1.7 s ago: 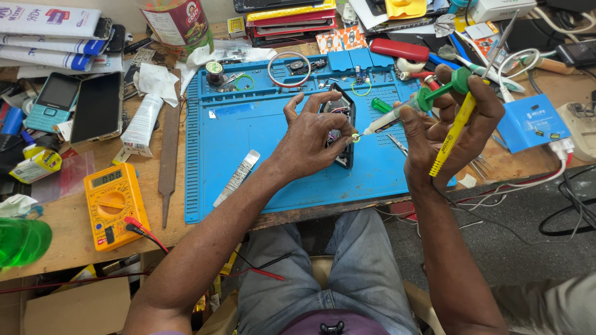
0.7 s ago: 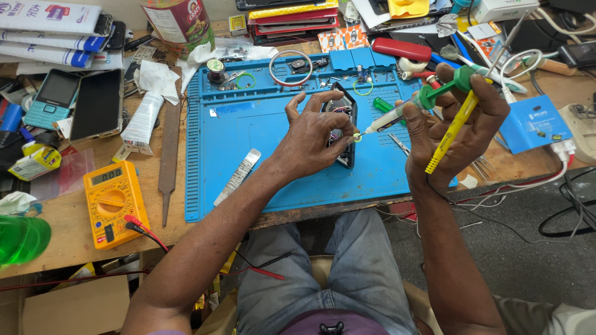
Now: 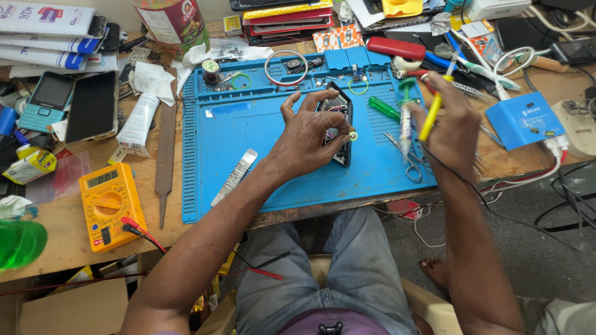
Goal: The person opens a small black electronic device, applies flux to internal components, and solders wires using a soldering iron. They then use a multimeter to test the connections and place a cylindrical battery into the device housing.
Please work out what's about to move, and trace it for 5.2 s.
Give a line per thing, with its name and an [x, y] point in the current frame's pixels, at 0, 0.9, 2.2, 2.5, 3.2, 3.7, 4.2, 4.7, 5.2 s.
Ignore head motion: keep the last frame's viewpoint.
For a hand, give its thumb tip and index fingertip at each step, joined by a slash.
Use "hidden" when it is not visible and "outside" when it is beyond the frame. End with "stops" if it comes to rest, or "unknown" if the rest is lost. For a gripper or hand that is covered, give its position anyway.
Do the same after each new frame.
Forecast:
flux syringe with green plunger: [406, 119] [425, 123] stops
yellow soldering iron: [436, 104] [404, 182] [404, 180] [406, 180] [407, 178] [406, 179] [447, 184] outside outside
black device housing: [337, 125] [337, 127] [337, 126] [337, 126] [337, 126] [337, 125] [342, 120] [309, 130] [296, 114]
green cylindrical battery: [352, 136] [353, 137] [351, 137] [352, 138] [352, 138] [351, 137] [359, 135] [345, 134] [326, 120]
left hand: [347, 139]/[346, 139] [348, 141]/[348, 138] [347, 137]/[346, 139] [347, 138]/[348, 138] [348, 138]/[347, 138] [346, 138]/[347, 138] [349, 143]/[350, 133] [341, 133]/[348, 115] [322, 117]/[321, 106]
right hand: [413, 106]/[433, 76] [386, 169]/[392, 158] [384, 169]/[389, 158] [385, 169]/[391, 158] [384, 170]/[389, 159] [384, 170]/[389, 159] [424, 168]/[428, 159] outside outside

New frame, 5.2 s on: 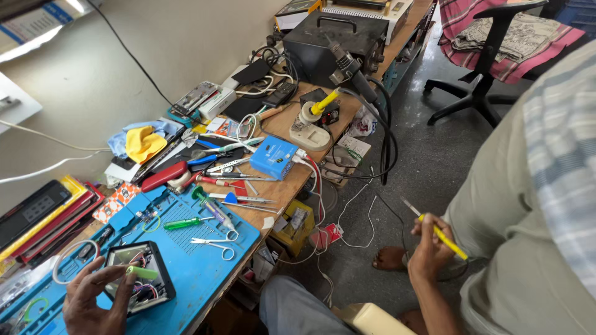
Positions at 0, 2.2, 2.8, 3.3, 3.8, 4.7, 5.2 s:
black device housing: [141, 276] [128, 281] [115, 295] [130, 286] stops
green cylindrical battery: [143, 273] [118, 295] [120, 316] [143, 310] [141, 318] stops
black multimeter probe: outside outside outside outside outside [287, 307] [286, 329]
left hand: [132, 277]/[121, 272] [124, 290]/[118, 282] [128, 328]/[69, 305] outside outside outside outside
right hand: [428, 217]/[427, 216] [276, 261]/[270, 242] [131, 305]/[130, 270] [156, 284]/[168, 272] outside [270, 330]/[250, 322] outside

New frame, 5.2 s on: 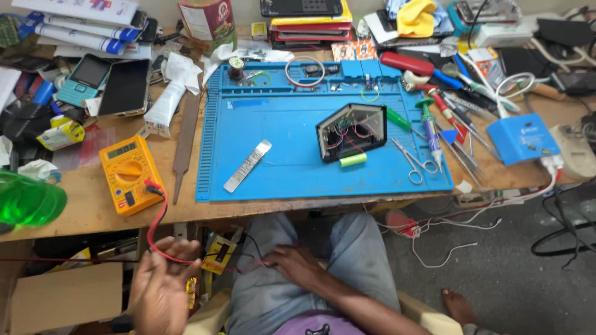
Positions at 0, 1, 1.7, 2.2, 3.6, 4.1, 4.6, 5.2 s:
green cylindrical battery: [353, 160] [353, 160] [353, 160] [353, 160] [353, 160] [353, 160] [349, 157] [365, 148]
red multimeter probe: [274, 258] [284, 235] [311, 170] [320, 170] [340, 163] [325, 164] [306, 166] [323, 168]
black multimeter probe: [401, 263] [408, 319] [411, 179] [396, 171] [370, 159] [390, 173] [354, 173] [385, 174]
left hand: [155, 257]/[165, 244] [268, 211]/[279, 196] [292, 218]/[317, 181] [321, 178]/[320, 165] [333, 168]/[337, 160] [317, 172]/[320, 163] [312, 170]/[309, 159] [326, 173]/[328, 155]
right hand: [275, 266]/[263, 259] [359, 265]/[358, 249] [397, 166]/[398, 154] [382, 160]/[383, 150] [363, 156]/[362, 151] [382, 157]/[384, 151] [350, 166]/[351, 151] [376, 160]/[381, 151]

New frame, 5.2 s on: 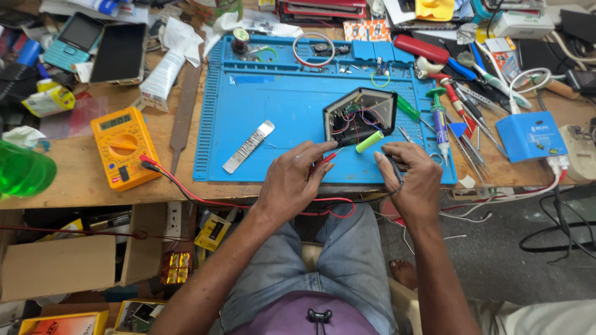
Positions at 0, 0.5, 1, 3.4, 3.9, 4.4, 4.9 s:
green cylindrical battery: [369, 141] [366, 142] [365, 148] [365, 148] [365, 148] [379, 157] [390, 122]
red multimeter probe: [326, 159] [332, 161] [340, 156] [334, 180] [279, 266] hidden hidden
black multimeter probe: [395, 168] [385, 164] [419, 158] [405, 183] [274, 245] hidden hidden
left hand: [329, 165]/[332, 146] [336, 164]/[335, 153] [343, 160]/[342, 154] [331, 193]/[329, 180] [134, 195]/[79, 66] [359, 84]/[357, 75] [354, 76]/[342, 95]
right hand: [380, 154]/[385, 145] [365, 150]/[371, 132] [392, 153]/[397, 142] [400, 184]/[402, 179] [380, 221]/[373, 204] [358, 159]/[385, 137] [372, 131]/[400, 106]

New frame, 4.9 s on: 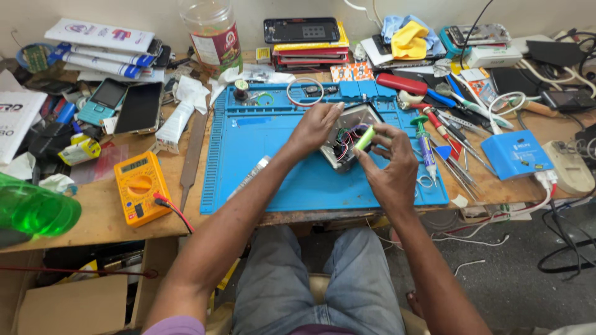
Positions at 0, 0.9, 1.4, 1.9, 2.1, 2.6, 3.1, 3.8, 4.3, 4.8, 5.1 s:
black device housing: [351, 136] [337, 95] [333, 98] [335, 103] [336, 105] [343, 108] [357, 110] [357, 111] [339, 110] [342, 111] [339, 106]
green cylindrical battery: [364, 140] [349, 79] [330, 121] [336, 126] [336, 127] [343, 130] [353, 131] [356, 134] [344, 134] [345, 132] [342, 129]
left hand: [340, 104]/[332, 121] [314, 90]/[321, 75] [301, 92]/[312, 75] [293, 90]/[322, 84] [294, 95]/[321, 86] [302, 98]/[324, 88] [325, 101]/[336, 91] [326, 103]/[340, 94] [299, 103]/[320, 94] [303, 101]/[322, 94] [300, 100]/[316, 90]
right hand: [355, 149]/[376, 126] [350, 112]/[348, 74] [364, 105]/[372, 88] [365, 103]/[371, 90] [367, 101]/[372, 90] [369, 98]/[372, 82] [345, 112]/[354, 100] [355, 110]/[354, 92] [370, 103]/[368, 91] [364, 107]/[363, 93] [370, 102]/[370, 91]

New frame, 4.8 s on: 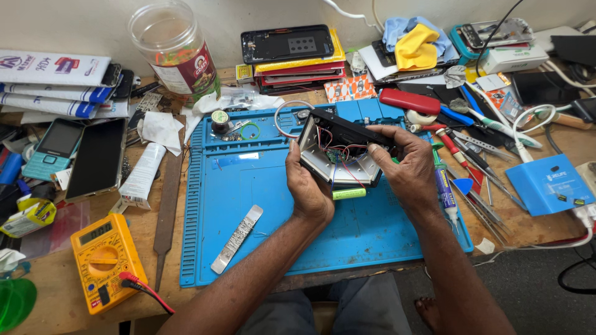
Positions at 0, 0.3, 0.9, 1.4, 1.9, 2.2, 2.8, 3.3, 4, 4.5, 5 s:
green cylindrical battery: [349, 194] [347, 191] [353, 191] [346, 191] [341, 188] [350, 186] [340, 187] [356, 189] [380, 183] stops
left hand: [292, 145]/[316, 131] [289, 146]/[308, 128] [311, 151]/[316, 132] [292, 145]/[306, 126] [288, 151]/[299, 123] [280, 145]/[305, 126] [272, 148]/[313, 135] [294, 145]/[316, 130] [317, 146]/[336, 141] [327, 148]/[337, 141] [331, 149]/[341, 140]
right hand: [370, 149]/[368, 130] [378, 147]/[378, 133] [362, 154]/[363, 154] [373, 146]/[373, 143] [352, 169]/[355, 162] [374, 144]/[379, 125] [381, 141]/[384, 124] [383, 139]/[388, 119] [393, 135]/[384, 119] [391, 150]/[364, 129] [385, 158]/[357, 132]

